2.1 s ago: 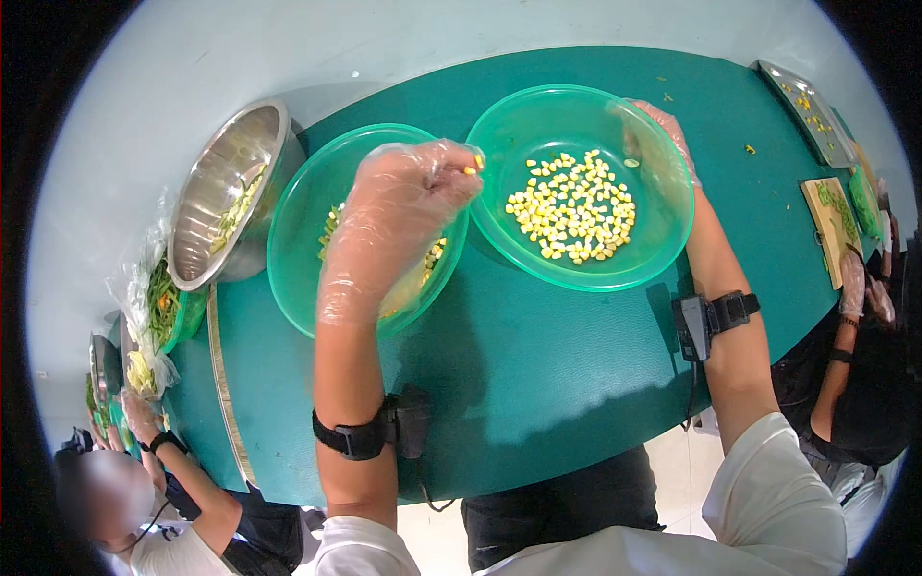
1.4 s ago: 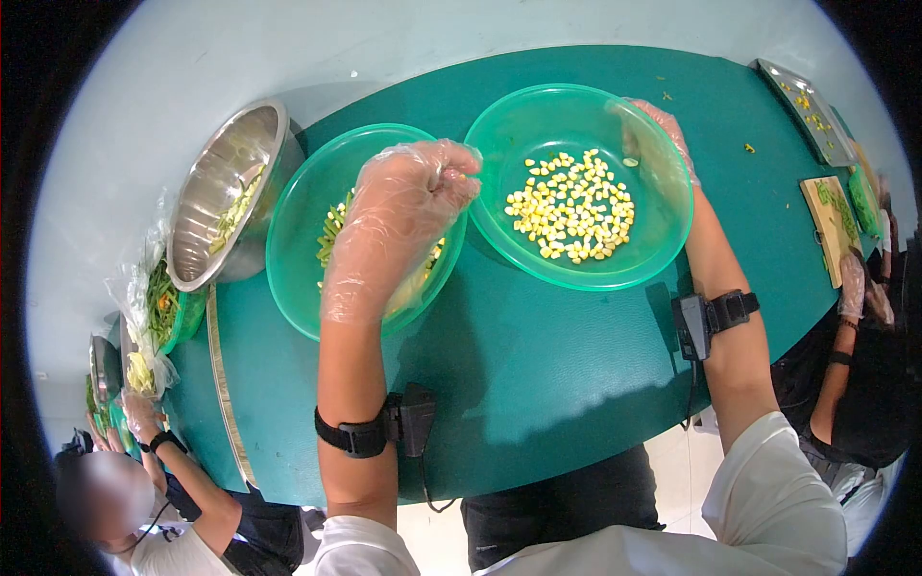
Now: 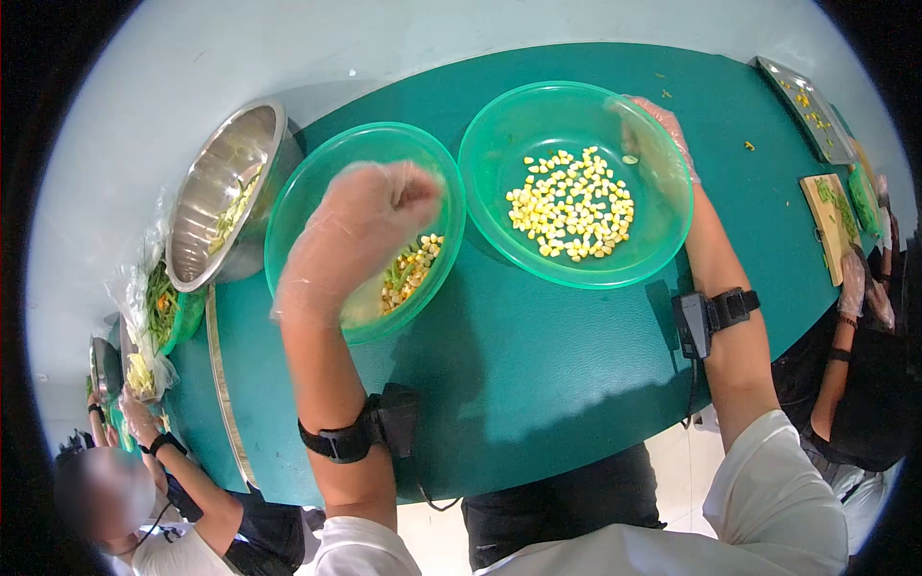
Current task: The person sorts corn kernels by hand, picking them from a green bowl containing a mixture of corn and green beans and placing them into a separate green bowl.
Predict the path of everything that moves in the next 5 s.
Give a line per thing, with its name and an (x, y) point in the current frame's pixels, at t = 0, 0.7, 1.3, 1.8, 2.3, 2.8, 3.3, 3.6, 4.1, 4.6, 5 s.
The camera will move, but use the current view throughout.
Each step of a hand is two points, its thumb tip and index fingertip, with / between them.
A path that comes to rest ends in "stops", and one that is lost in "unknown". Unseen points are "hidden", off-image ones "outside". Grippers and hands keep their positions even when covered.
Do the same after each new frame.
left hand: (428, 207)/(425, 196) (422, 247)/(422, 238) (430, 225)/(429, 223) (432, 184)/(423, 192) (450, 172)/(436, 174) (433, 246)/(433, 229) (420, 255)/(423, 244) (408, 268)/(419, 246) (422, 251)/(422, 240) (437, 220)/(431, 209) (435, 202)/(424, 197)

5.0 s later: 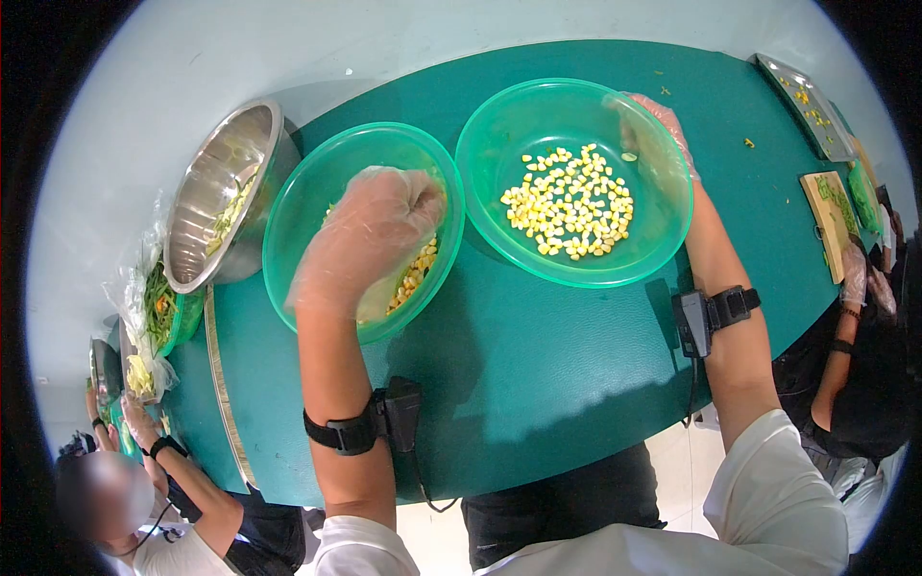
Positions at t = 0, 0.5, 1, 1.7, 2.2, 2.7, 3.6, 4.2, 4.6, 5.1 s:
left hand: (432, 200)/(421, 196) (442, 180)/(433, 175) (418, 261)/(424, 245) (413, 235)/(408, 232) (415, 206)/(402, 207) (449, 165)/(436, 163) (413, 260)/(419, 233) (416, 224)/(409, 217) (419, 197)/(408, 191) (443, 170)/(432, 166)

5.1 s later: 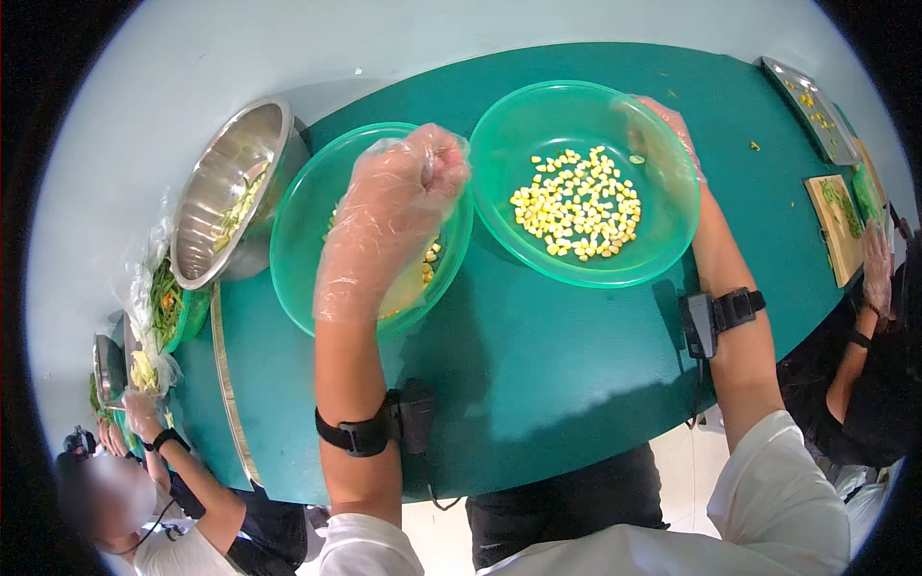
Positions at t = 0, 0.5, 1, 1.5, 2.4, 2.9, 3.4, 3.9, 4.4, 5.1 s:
small bunch of cut green beans: hidden hidden hidden (382, 298) (382, 298) (382, 298) (390, 299) (358, 212) hidden hidden
left hand: (456, 170)/(444, 165) (429, 202)/(418, 175) (418, 273)/(377, 191) (421, 254)/(419, 219) (349, 182)/(350, 161) (360, 221)/(351, 198) (436, 263)/(409, 284) (364, 214)/(356, 204) (410, 259)/(396, 234) (413, 207)/(398, 208)

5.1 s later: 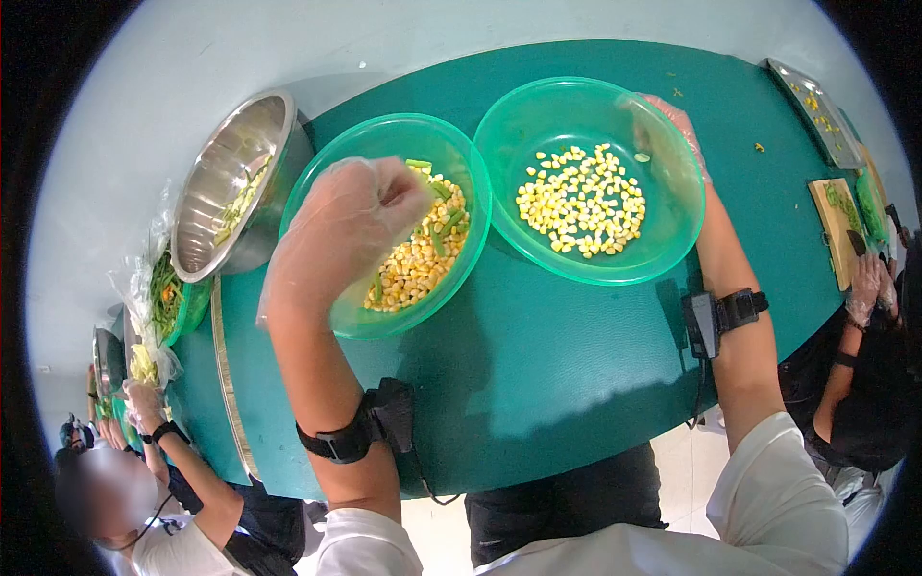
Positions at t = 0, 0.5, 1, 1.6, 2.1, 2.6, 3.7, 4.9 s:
left hand: (418, 201)/(402, 202) (419, 225)/(397, 225) (402, 253)/(387, 245) (452, 194)/(443, 187) (460, 169)/(452, 155) (479, 170)/(468, 158) (418, 229)/(405, 224) (425, 262)/(414, 247)

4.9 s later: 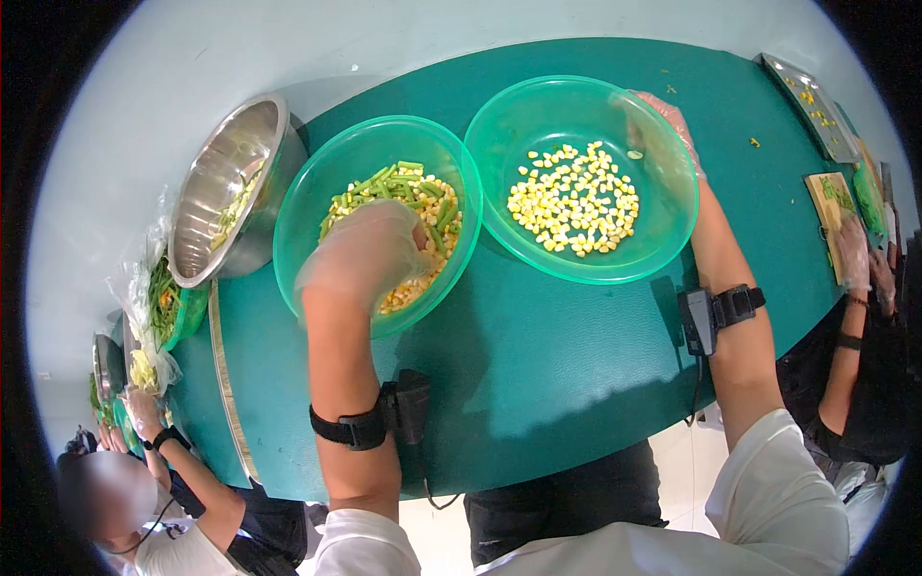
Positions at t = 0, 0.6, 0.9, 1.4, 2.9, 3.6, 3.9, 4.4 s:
left hand: (418, 263)/(407, 249) (482, 191)/(460, 198) (477, 174)/(468, 178) (412, 274)/(403, 251) (485, 182)/(477, 162) (442, 193)/(430, 177) (403, 252)/(384, 246) (418, 246)/(397, 240)

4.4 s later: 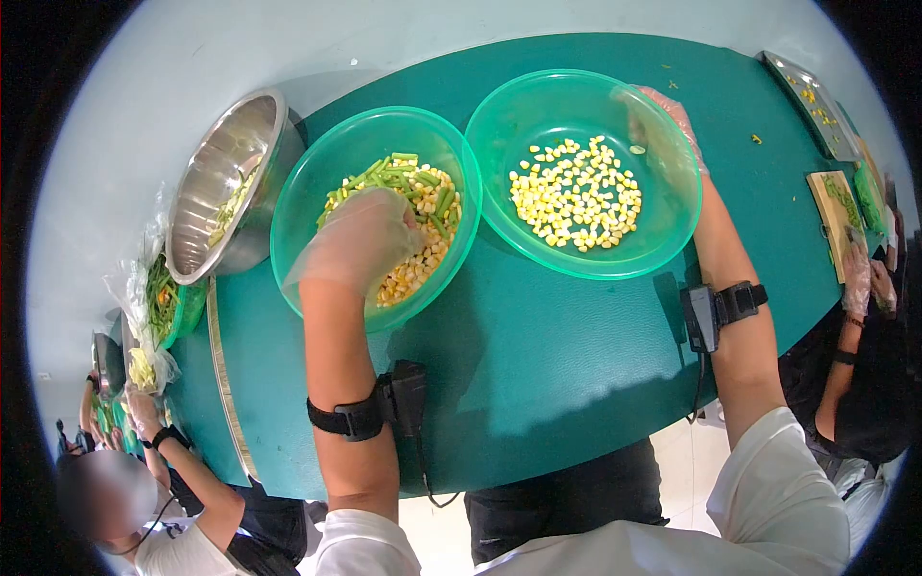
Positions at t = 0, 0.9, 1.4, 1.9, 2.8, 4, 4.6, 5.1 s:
yellow corn kernel: hidden hidden hidden (447, 155) (491, 176) hidden hidden hidden
left hand: (418, 241)/(396, 235) (392, 256)/(377, 238) (391, 217)/(376, 217) (448, 165)/(441, 163) (475, 169)/(484, 152) (434, 187)/(430, 177) (415, 241)/(393, 233) (415, 232)/(395, 232)

